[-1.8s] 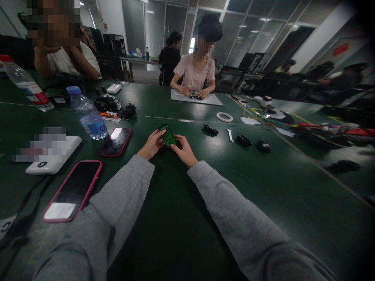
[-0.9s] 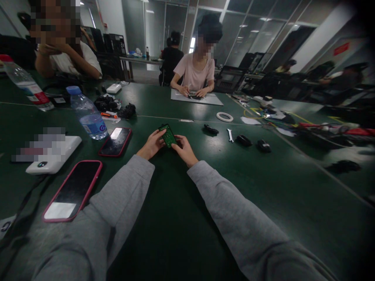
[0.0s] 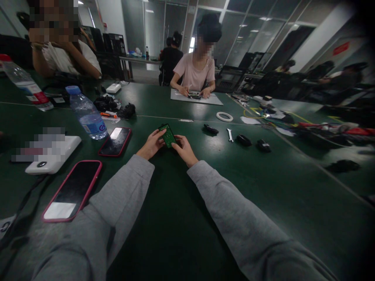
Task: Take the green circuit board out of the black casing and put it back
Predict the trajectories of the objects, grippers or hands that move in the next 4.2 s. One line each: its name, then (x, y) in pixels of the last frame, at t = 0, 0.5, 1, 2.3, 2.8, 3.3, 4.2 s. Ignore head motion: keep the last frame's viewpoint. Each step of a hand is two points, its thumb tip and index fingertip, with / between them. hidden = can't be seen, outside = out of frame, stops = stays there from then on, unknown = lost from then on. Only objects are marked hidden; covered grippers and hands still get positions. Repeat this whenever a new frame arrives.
left hand: (167, 130)/(164, 129) (167, 130)/(165, 129) (167, 130)/(164, 130) (167, 130)/(165, 130) (167, 130)/(165, 129) (167, 130)/(165, 129) (168, 129)/(173, 131)
right hand: (171, 143)/(174, 137) (170, 145)/(173, 136) (170, 145)/(174, 136) (170, 144)/(174, 136) (174, 139)/(174, 136) (174, 139)/(174, 136) (176, 134)/(176, 132)

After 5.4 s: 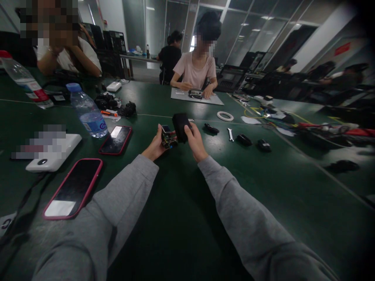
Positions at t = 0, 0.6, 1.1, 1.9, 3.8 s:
black plastic casing: (182, 127) (192, 130) (189, 137) (195, 130) (309, 175)
right hand: (187, 124)/(184, 121) (193, 127)/(192, 130) (190, 134)/(189, 135) (197, 136)/(199, 126) (164, 145)/(158, 134)

